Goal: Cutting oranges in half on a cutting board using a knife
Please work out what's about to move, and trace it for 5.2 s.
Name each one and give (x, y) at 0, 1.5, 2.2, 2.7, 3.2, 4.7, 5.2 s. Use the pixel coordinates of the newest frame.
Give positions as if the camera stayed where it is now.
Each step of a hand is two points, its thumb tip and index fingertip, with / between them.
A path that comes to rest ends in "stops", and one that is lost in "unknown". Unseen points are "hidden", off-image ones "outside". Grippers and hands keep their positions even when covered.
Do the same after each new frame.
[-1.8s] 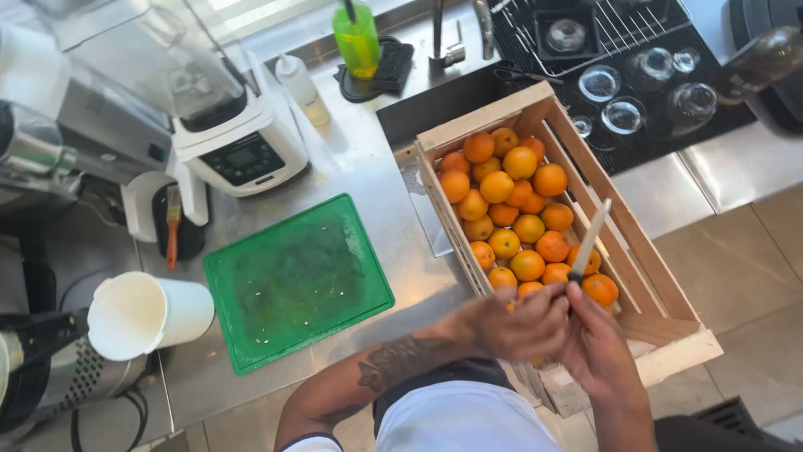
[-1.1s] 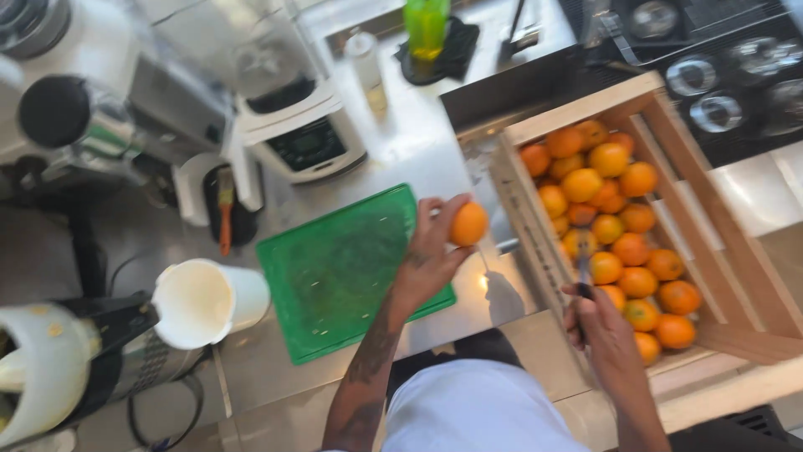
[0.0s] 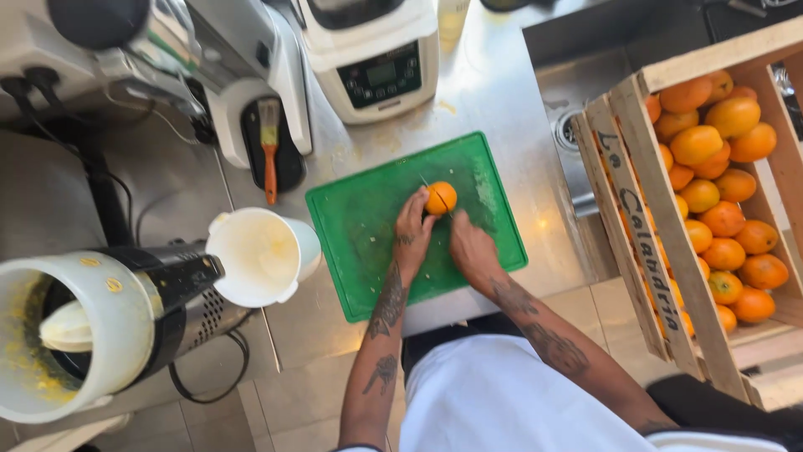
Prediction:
knife with black handle: (442, 205) (457, 236) (457, 230) (543, 261) (587, 256) (457, 275) (610, 280)
orange: hidden (438, 228) (456, 224) hidden hidden hidden hidden
orange: hidden hidden hidden (726, 94) (773, 117) (383, 231) hidden
left hand: (438, 216)/(427, 192) (447, 244)/(425, 224) (453, 237)/(443, 213) (684, 149)/(689, 145) (747, 116)/(771, 93) (393, 230)/(366, 203) (743, 148)/(775, 116)
right hand: (460, 230)/(460, 229) (475, 263)/(488, 269) (478, 259)/(478, 251) (557, 289)/(562, 293) (597, 290)/(610, 298) (479, 298)/(482, 297) (616, 303)/(625, 310)

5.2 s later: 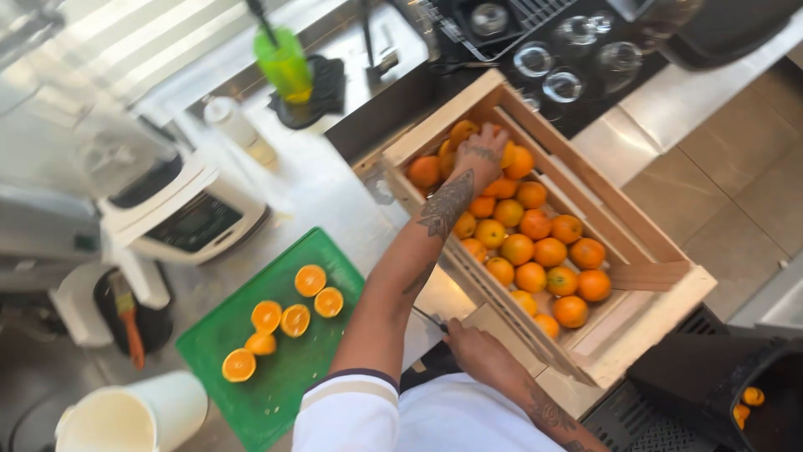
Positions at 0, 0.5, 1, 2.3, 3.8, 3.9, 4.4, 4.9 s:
knife with black handle: (433, 320) (375, 318) hidden (271, 335) (441, 306) (439, 304) (332, 300) (288, 310)
orange half: (310, 280) (310, 280) (292, 265) (279, 216) stops
orange half: (266, 316) (266, 316) (246, 315) hidden hidden hidden hidden hidden
orange: (502, 153) (312, 308) (193, 377) (272, 330) (231, 286) stops
left hand: (496, 168)/(501, 139) (311, 325)/(300, 298) (193, 383)/(178, 390) (269, 349)/(249, 340) (474, 148)/(472, 147) (474, 149)/(479, 139) (310, 311)/(279, 296) (308, 327)/(281, 310)
right hand: (443, 340)/(456, 342) (393, 334)/(402, 331) (295, 304)/(315, 296) (297, 351)/(309, 348) (460, 333)/(461, 338) (462, 336)/(464, 340) (355, 323)/(370, 330) (316, 331)/(328, 335)

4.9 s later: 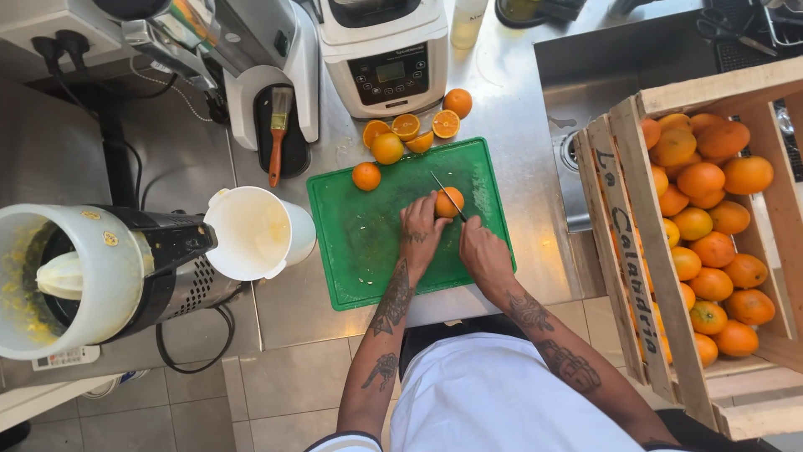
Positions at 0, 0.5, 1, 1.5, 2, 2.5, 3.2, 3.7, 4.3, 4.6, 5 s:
knife with black handle: (450, 200) (453, 210) (545, 259) (592, 261) (466, 261) (424, 250) (461, 269) (556, 271) (563, 245) (481, 253) (468, 249)
orange: hidden hidden (730, 139) (742, 158) (421, 251) (421, 248) (409, 246) (365, 232) stops
orange: hidden hidden hidden hidden hidden hidden hidden hidden (516, 192) (445, 238) (452, 239)
left hand: (453, 225)/(438, 197) (450, 222)/(438, 194) (621, 150)/(628, 137) (714, 148)/(752, 137) (411, 263)/(426, 235) (417, 267)/(422, 238) (403, 252)/(408, 227) (703, 184)/(713, 172) (518, 226)/(536, 174) (438, 255)/(448, 225) (441, 256)/(449, 228)
right hand: (468, 233)/(475, 243) (470, 238)/(474, 244) (551, 281)/(560, 295) (607, 290)/(603, 306) (493, 275)/(505, 276) (456, 264)/(453, 264) (502, 288)/(497, 287) (574, 303)/(574, 302) (576, 281)/(589, 288) (501, 269)/(512, 273) (488, 262)/(490, 265)

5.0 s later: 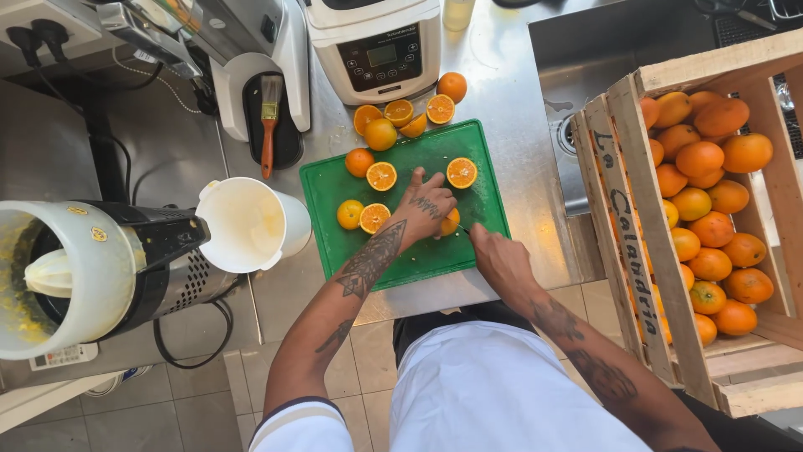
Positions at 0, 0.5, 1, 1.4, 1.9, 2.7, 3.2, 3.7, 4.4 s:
knife with black handle: (464, 230) (464, 234) (469, 239) (518, 239) (572, 242) (476, 236) (490, 247) (505, 258) (595, 255)
orange: (448, 221) (445, 222) (436, 217) (401, 192) (401, 192) (401, 192) (401, 192) hidden hidden
orange: hidden hidden hidden hidden (708, 138) (448, 222) (453, 225) (445, 212) (404, 149)
left hand: (438, 239)/(445, 210) (435, 239)/(443, 211) (423, 223)/(431, 200) (694, 124)/(698, 125) (715, 131)/(745, 119) (437, 239)/(452, 212) (444, 238)/(460, 216) (444, 218)/(452, 202) (694, 172)/(710, 148)
right hand: (485, 242)/(487, 245) (485, 252)/(480, 251) (502, 259)/(498, 258) (544, 270)/(543, 268) (587, 281)/(595, 284) (504, 257)/(505, 256) (487, 247)/(483, 245) (535, 285)/(534, 284) (599, 283)/(602, 286)

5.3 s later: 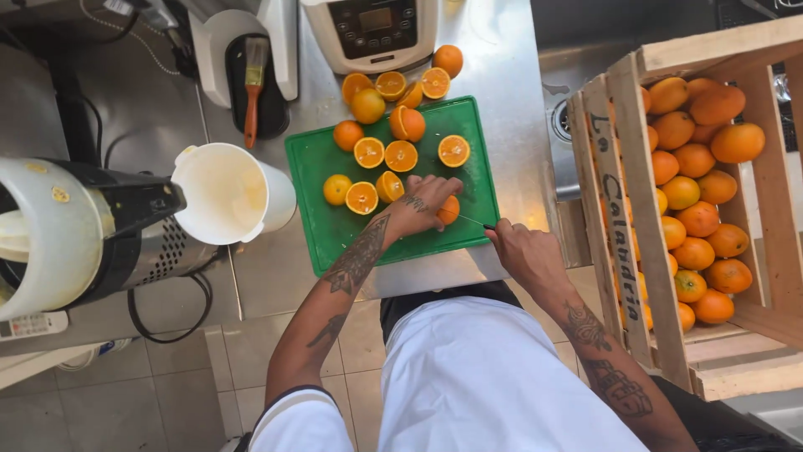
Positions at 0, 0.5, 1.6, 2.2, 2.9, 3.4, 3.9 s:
knife with black handle: (477, 222) (457, 214) (501, 227) (568, 248) (495, 233) (485, 233) (483, 235)
orange: (447, 210) (446, 208) (443, 74) (434, 111) stops
orange: hidden hidden hidden (719, 114) (454, 214) (458, 219) (456, 221)
left hand: (442, 230)/(459, 192) (433, 230)/(453, 193) (477, 105)/(486, 99) (728, 118)/(754, 101) (452, 239)/(458, 199) (449, 243)/(458, 206) (442, 241)/(456, 205)
right hand: (490, 235)/(508, 239) (475, 228)/(479, 229) (522, 254)/(532, 256) (577, 277)/(590, 277) (520, 253)/(536, 257) (511, 248)/(510, 249) (495, 244)/(495, 243)

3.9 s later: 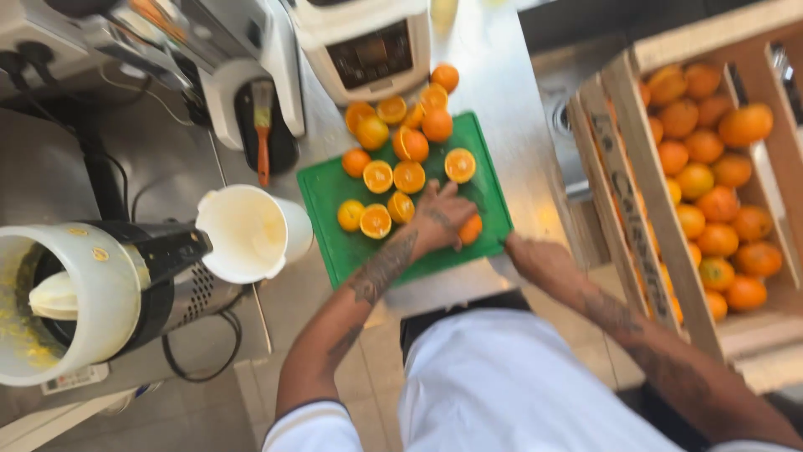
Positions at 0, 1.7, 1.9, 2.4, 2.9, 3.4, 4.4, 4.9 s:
knife with black handle: (497, 240) (587, 246) (580, 242) (547, 220) (481, 234) (476, 238) (585, 264) (584, 254)
orange: (468, 229) (372, 157) stops
orange: hidden hidden (713, 158) (460, 211) (462, 226) (454, 226) (421, 208) (421, 208)
left hand: (457, 250)/(467, 213) (637, 122)/(646, 114) (726, 143)/(722, 116) (466, 228)/(472, 190) (453, 240)/(471, 199) (443, 239)/(463, 203) (693, 194)/(704, 170) (700, 217)/(744, 178)
right hand: (510, 247)/(510, 246) (597, 262)/(605, 264) (594, 263)/(602, 266) (572, 245)/(587, 250) (503, 244)/(504, 244) (502, 249)/(499, 246) (586, 276)/(598, 280) (595, 273)/(601, 275)

